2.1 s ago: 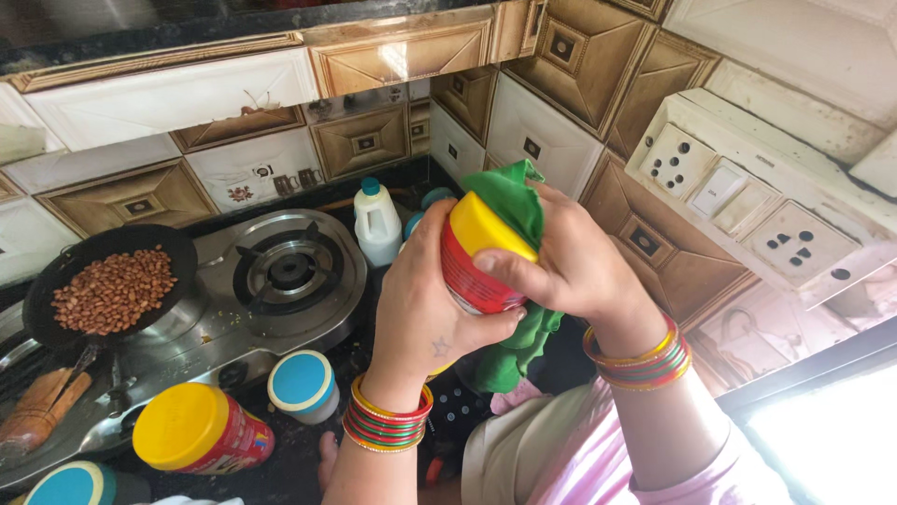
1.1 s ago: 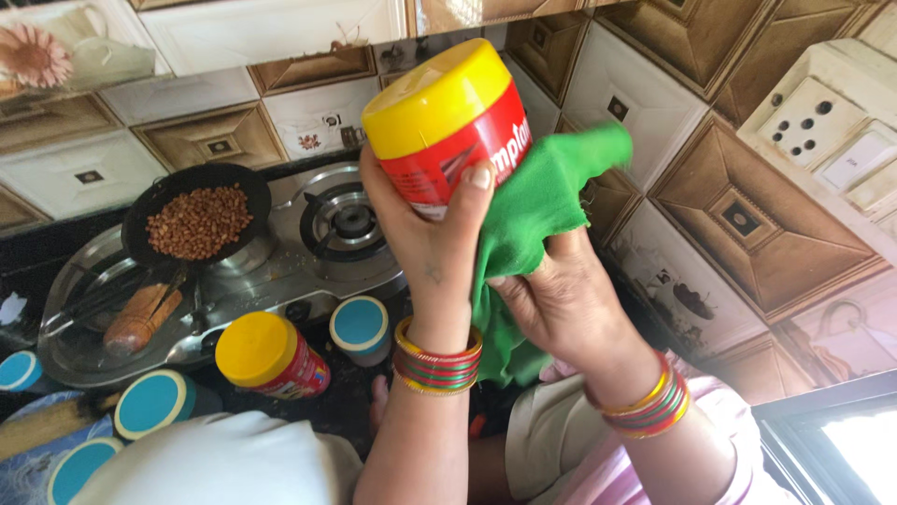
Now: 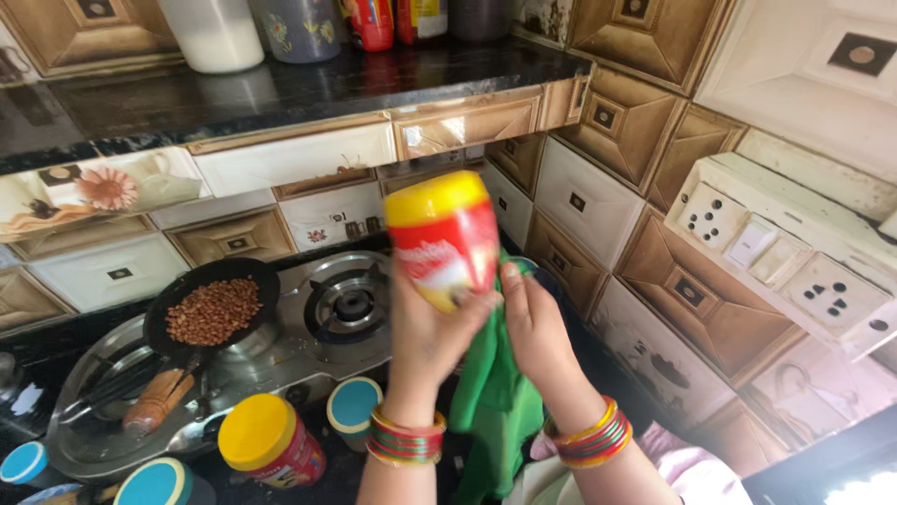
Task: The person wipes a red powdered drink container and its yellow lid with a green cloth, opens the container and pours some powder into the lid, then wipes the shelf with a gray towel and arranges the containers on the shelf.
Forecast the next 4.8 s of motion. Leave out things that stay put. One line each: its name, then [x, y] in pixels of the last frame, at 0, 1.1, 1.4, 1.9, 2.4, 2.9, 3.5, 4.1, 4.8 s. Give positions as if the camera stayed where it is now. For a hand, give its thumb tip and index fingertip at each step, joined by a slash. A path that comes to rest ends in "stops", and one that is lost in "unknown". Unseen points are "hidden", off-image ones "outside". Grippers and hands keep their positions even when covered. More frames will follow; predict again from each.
red Complan drink container: [451, 260] [413, 346] [388, 348] [438, 353] [414, 311] [376, 298] [351, 326] [404, 345] [440, 335]
yellow container lid: [435, 198] [399, 264] [351, 249] [404, 276] [375, 228] [315, 232] [269, 277] [369, 256] [431, 241]
green cloth: [498, 386] [458, 408] [444, 438] [468, 428] [482, 426] [479, 387] [473, 356] [450, 345] [485, 377]
left hand: [492, 295]/[435, 242] [384, 348]/[415, 290] [334, 324]/[377, 293] [479, 366]/[373, 291] [443, 335]/[368, 262] [406, 306]/[299, 272] [299, 302]/[334, 281] [423, 350]/[372, 290] [459, 326]/[403, 289]
right hand: [506, 268]/[488, 280] [465, 284]/[426, 259] [451, 316]/[407, 315] [477, 308]/[429, 313] [481, 322]/[434, 337] [494, 304]/[475, 335] [529, 317]/[467, 297] [419, 286]/[416, 227] [499, 245]/[470, 264]

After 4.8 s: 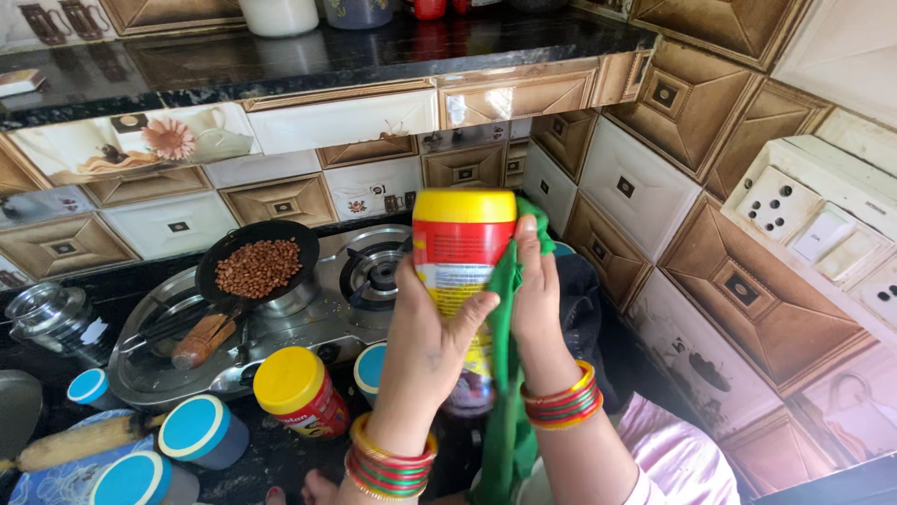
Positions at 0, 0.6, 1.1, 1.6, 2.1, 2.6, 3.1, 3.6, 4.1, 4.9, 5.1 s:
red Complan drink container: [465, 302] [468, 316] [469, 319] [489, 350] [463, 311] [462, 237] [395, 211] [402, 229] [399, 237] [395, 273] [405, 238]
yellow container lid: [464, 206] [459, 191] [459, 199] [510, 275] [471, 257] [491, 190] [411, 128] [434, 185] [431, 203] [453, 204] [526, 155]
green cloth: [507, 351] [535, 342] [530, 339] [597, 288] [506, 326] [523, 366] stops
left hand: [485, 293]/[433, 254] [402, 249]/[485, 257] [443, 300]/[451, 246] [493, 369]/[479, 257] [505, 307]/[441, 245] [488, 249]/[438, 169] [438, 232]/[378, 134] [435, 250]/[390, 161] [420, 261]/[393, 172] [415, 306]/[405, 217] [417, 283]/[394, 197]
right hand: [533, 219]/[502, 239] [542, 227]/[478, 224] [547, 237]/[492, 226] [586, 250]/[519, 222] [496, 271]/[504, 244] [545, 163]/[535, 158] [401, 117]/[401, 86] [420, 123]/[460, 161] [446, 138]/[437, 121] [467, 243]/[430, 224] [516, 220]/[514, 119]

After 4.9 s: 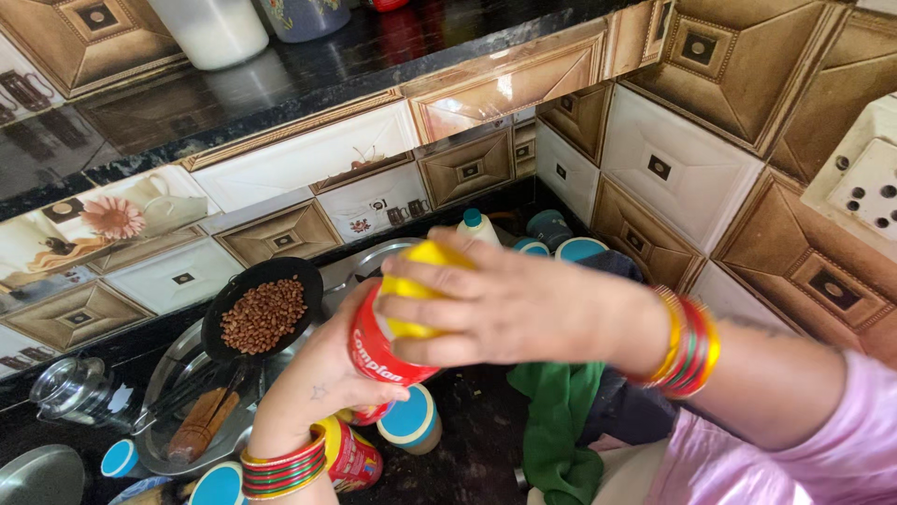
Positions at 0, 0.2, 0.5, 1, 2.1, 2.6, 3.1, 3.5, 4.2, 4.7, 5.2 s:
red Complan drink container: [378, 358] [381, 319] [387, 327] [343, 252] [374, 382] [422, 412] [422, 410] [413, 407] [408, 394] [405, 431] [442, 426]
yellow container lid: [425, 288] [511, 215] [517, 316] [499, 317] [512, 312] [490, 312] [455, 323] [429, 326] [426, 323] [432, 388] [459, 365]
left hand: [407, 398]/[385, 281] [405, 371]/[359, 270] [413, 355]/[325, 299] [375, 299]/[439, 264] [404, 411]/[365, 313] [447, 457]/[422, 333] [449, 440]/[403, 330] [441, 434]/[383, 329] [436, 428]/[375, 323] [437, 469]/[390, 332] [461, 456]/[410, 346]
right hand: [452, 332]/[391, 330] [511, 299]/[482, 174] [531, 401]/[533, 249] [511, 387]/[514, 258] [528, 378]/[524, 243] [503, 383]/[477, 246] [487, 384]/[414, 268] [471, 380]/[372, 283] [476, 376]/[352, 308] [489, 434]/[353, 344] [427, 388]/[454, 324]

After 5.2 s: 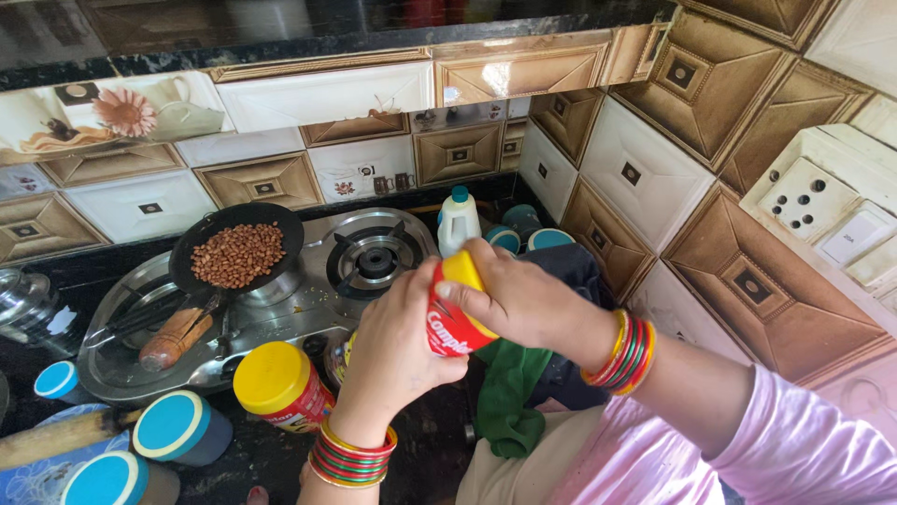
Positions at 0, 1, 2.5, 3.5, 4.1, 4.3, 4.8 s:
red Complan drink container: [448, 334] [445, 316] [432, 317] outside outside [391, 78] [454, 248]
yellow container lid: [469, 285] [470, 270] [409, 225] outside outside outside [454, 169]
gray towel with blue stripe: [572, 281] [572, 281] [572, 281] [572, 281] [572, 281] [572, 281] [578, 322]
left hand: [459, 363]/[431, 261] [463, 334]/[421, 243] [401, 293]/[378, 221] [293, 22]/outside [330, 64]/[264, 6] [422, 138]/[334, 55] [478, 246]/[430, 203]
right hand: [445, 294]/[464, 255] [470, 220]/[495, 296] [552, 243]/[521, 173] outside outside [419, 170]/[467, 18] [585, 311]/[601, 321]

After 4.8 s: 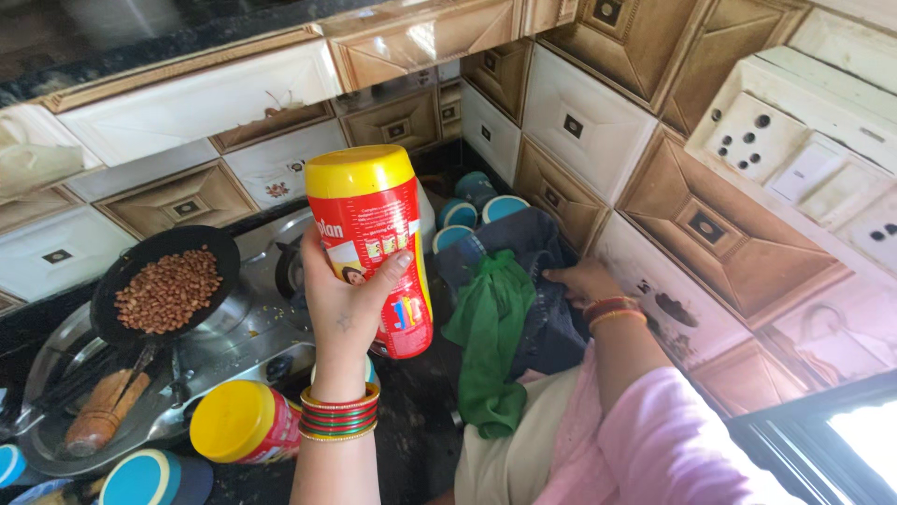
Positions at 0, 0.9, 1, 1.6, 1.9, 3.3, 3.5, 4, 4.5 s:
red Complan drink container: [378, 260] [366, 317] [357, 311] [312, 253] [339, 278] [441, 372] [442, 332] [377, 378] [401, 407]
yellow container lid: [359, 170] [349, 212] [342, 205] [332, 197] [345, 212] [433, 212] [415, 216] [323, 263] [382, 305]
gray towel with blue stripe: [544, 288] [632, 270] [547, 379] [378, 324] [410, 331] [540, 368] [534, 346] [486, 376] [471, 408]
left hand: [403, 254]/[342, 212] [389, 304]/[339, 250] [385, 305]/[333, 252] [390, 337]/[391, 268] [362, 325]/[383, 254] [348, 265]/[447, 255] [387, 272]/[392, 266] [272, 362]/[307, 256] [345, 405]/[320, 272]
right hand: [549, 276]/[567, 283] [624, 215]/[588, 190] [562, 261]/[535, 235] [386, 268]/[395, 184] [444, 235]/[422, 195] [527, 257]/[464, 249] [503, 218]/[438, 230] [463, 314]/[430, 278] [419, 340]/[407, 295]

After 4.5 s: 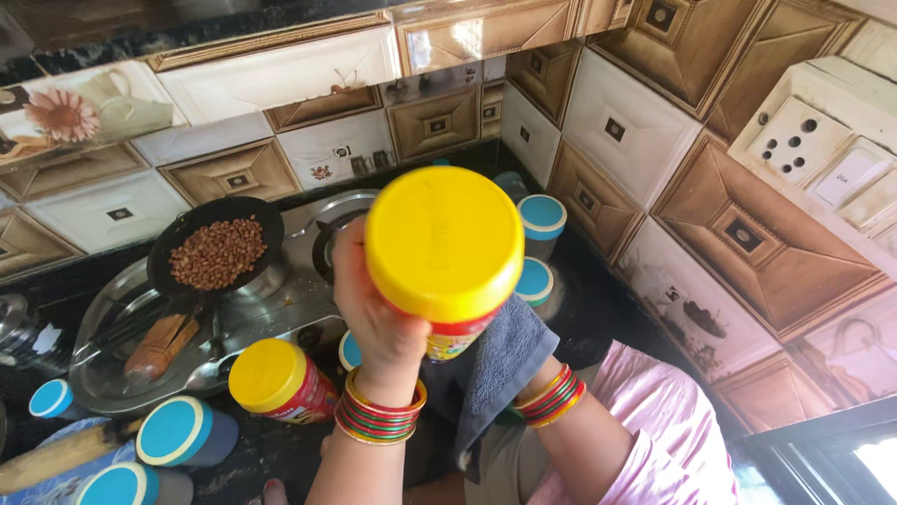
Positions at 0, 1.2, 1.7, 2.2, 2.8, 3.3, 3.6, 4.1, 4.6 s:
red Complan drink container: [451, 334] [437, 347] [481, 368] [464, 293] [453, 290] [375, 258] [337, 284] [383, 88] outside
yellow container lid: [443, 241] hidden [510, 305] [489, 245] [472, 233] [376, 186] [342, 206] outside outside
gray towel with blue stripe: [502, 365] [501, 311] [579, 348] [567, 305] [542, 283] [519, 271] [520, 327] [497, 291] [497, 291]
left hand: [410, 315]/[385, 213] [477, 361]/[458, 254] [518, 382]/[500, 276] [504, 299]/[442, 229] [511, 299]/[438, 201] [429, 261]/[327, 176] [407, 279]/[264, 179] [389, 96]/outside [224, 62]/outside
right hand: [458, 298]/[448, 258] [506, 340]/[482, 261] [554, 356]/[523, 266] [497, 311]/[487, 262] [500, 257]/[487, 223] [509, 213]/[518, 210] [537, 277]/[546, 254] [363, 174]/outside outside

